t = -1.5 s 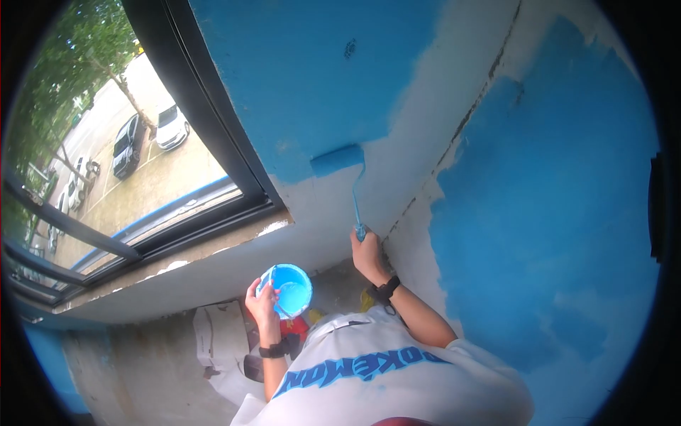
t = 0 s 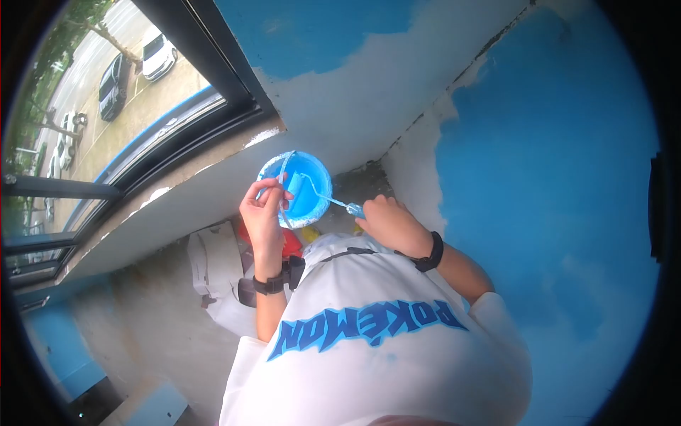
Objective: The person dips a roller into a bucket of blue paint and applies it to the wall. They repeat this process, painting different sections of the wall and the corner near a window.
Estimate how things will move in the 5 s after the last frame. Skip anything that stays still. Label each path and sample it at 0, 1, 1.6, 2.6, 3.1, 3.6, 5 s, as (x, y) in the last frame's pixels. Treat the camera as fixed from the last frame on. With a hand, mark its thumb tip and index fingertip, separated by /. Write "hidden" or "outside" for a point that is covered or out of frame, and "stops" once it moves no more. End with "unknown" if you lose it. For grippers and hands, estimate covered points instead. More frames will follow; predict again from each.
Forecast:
small blue paint roller: (320, 196) (317, 198) (321, 195) (328, 181) (331, 179) (333, 182) outside
left hand: (282, 187)/(279, 182) (290, 195)/(288, 191) (284, 193)/(282, 187) (283, 176)/(275, 168) (286, 175)/(279, 165) (287, 176)/(281, 167) (290, 174)/(285, 168)
right hand: (364, 220)/(375, 219) (350, 212)/(351, 211) (376, 216)/(385, 215) (378, 208)/(382, 207) (380, 208)/(382, 205) (384, 212)/(388, 208) (487, 87)/(494, 116)

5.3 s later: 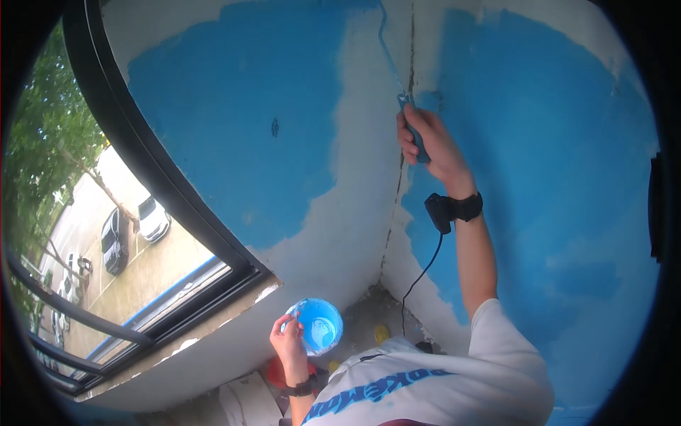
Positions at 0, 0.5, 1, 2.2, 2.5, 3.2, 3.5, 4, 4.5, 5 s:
small blue paint roller: (382, 40) (382, 128) (403, 134) (372, 96) (371, 59) (364, 201) (366, 145) (358, 165) (353, 210) (338, 189)
small bucket of blue paint: (314, 326) (304, 328) (297, 332) (290, 333) (292, 332) (293, 332) (296, 333) (294, 337) stops
left hand: (296, 319)/(291, 315) (291, 322)/(285, 319) (282, 328)/(276, 324) (273, 331)/(267, 328) (275, 328)/(270, 325) (277, 329)/(270, 326) (278, 329)/(273, 326) (279, 334)/(273, 331) (278, 335)/(272, 333) (276, 339)/(271, 337)
right hand: (404, 110)/(412, 136) (390, 186)/(397, 203) (405, 200)/(408, 218) (380, 166)/(388, 180) (373, 130)/(381, 147) (371, 248)/(375, 252) (376, 204)/(381, 211) (360, 220)/(366, 225) (362, 257)/(369, 258) (345, 240)/(353, 244)

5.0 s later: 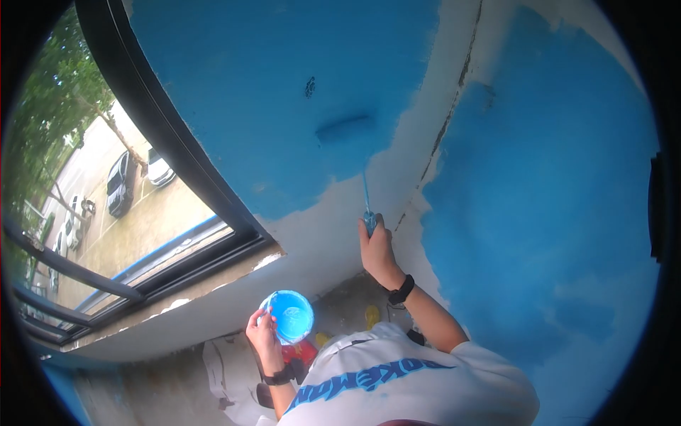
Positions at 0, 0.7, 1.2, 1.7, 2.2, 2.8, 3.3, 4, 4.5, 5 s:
small blue paint roller: (365, 164) (340, 165) (335, 216) (309, 204) (292, 208) (285, 207) (314, 232) (320, 210) (318, 222) (280, 222)
small bucket of blue paint: (287, 316) (278, 319) (273, 321) (276, 317) (273, 317) (274, 323) stops
left hand: (270, 312)/(264, 309) (263, 317)/(257, 314) (259, 317)/(254, 314) (258, 314)/(254, 311) (259, 314)/(253, 310) (256, 320)/(251, 318) stops
right hand: (362, 222)/(370, 227) (342, 229)/(351, 230) (340, 260)/(349, 261) (322, 257)/(331, 255) (319, 262)/(328, 260) (309, 257)/(319, 255) (332, 282)/(340, 280) (327, 266)/(333, 263) (330, 275)/(334, 271) (303, 281)/(309, 278)

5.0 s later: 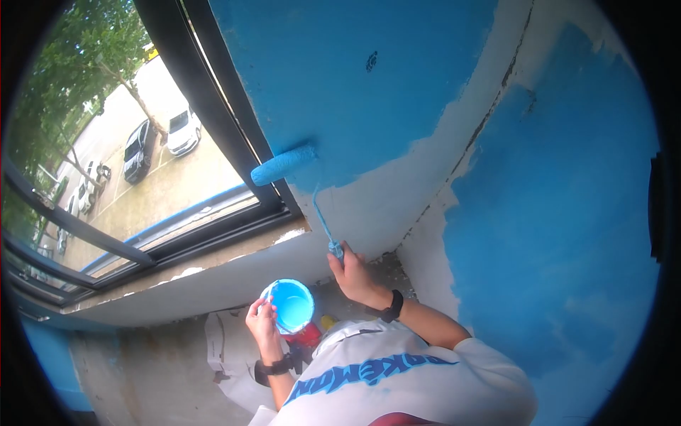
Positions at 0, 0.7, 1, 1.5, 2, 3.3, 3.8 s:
small blue paint roller: (315, 195) (328, 211) (399, 149) (516, 24) (478, 97) (452, 151) (502, 44)
small bucket of blue paint: (288, 303) (290, 302) (294, 303) (298, 299) (301, 296) stops
right hand: (331, 258)/(338, 255) (348, 268)/(354, 266) (400, 229)/(402, 238) (507, 97)/(511, 124) (464, 161)/(466, 181) (442, 203)/(443, 217) (485, 118)/(487, 141)

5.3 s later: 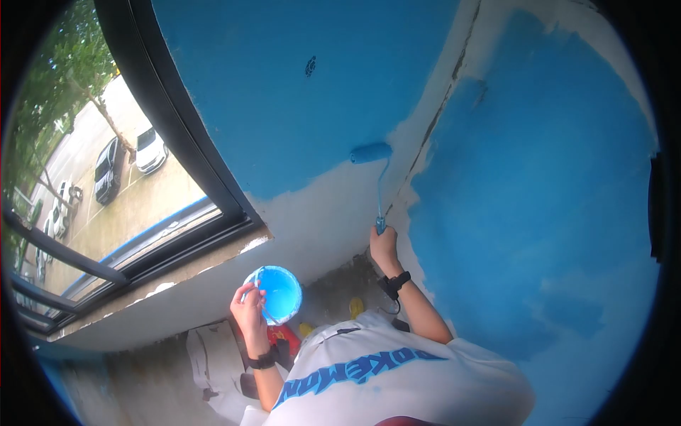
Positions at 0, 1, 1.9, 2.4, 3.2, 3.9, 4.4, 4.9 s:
small blue paint roller: (380, 181) (315, 285) (305, 284) (306, 283) (314, 280) stops
small bucket of blue paint: (272, 294) (294, 282) (293, 286) (290, 286) stops
left hand: (258, 289)/(254, 284) (282, 278)/(281, 271) (282, 282)/(282, 277) (275, 281)/(274, 274) stops
right hand: (377, 225)/(380, 239) (366, 297)/(373, 293) (341, 285)/(341, 286) (359, 291)/(362, 284) (363, 294)/(366, 291) (364, 297)/(366, 294) stops

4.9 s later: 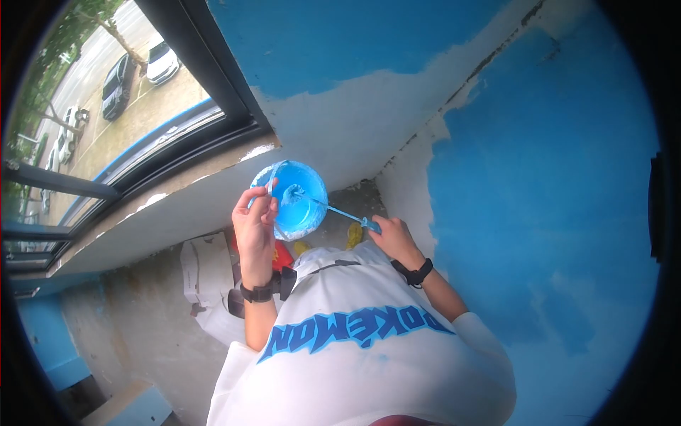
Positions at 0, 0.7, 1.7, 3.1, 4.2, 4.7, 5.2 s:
small blue paint roller: (321, 203) (325, 205) (407, 105) (506, 44) (498, 59) (533, 13) (528, 22)
right hand: (374, 229)/(379, 227) (376, 231)/(381, 227) (419, 180)/(423, 183) (489, 96)/(474, 114) (491, 121)/(477, 143) (512, 64)/(493, 86) (517, 74)/(499, 96)

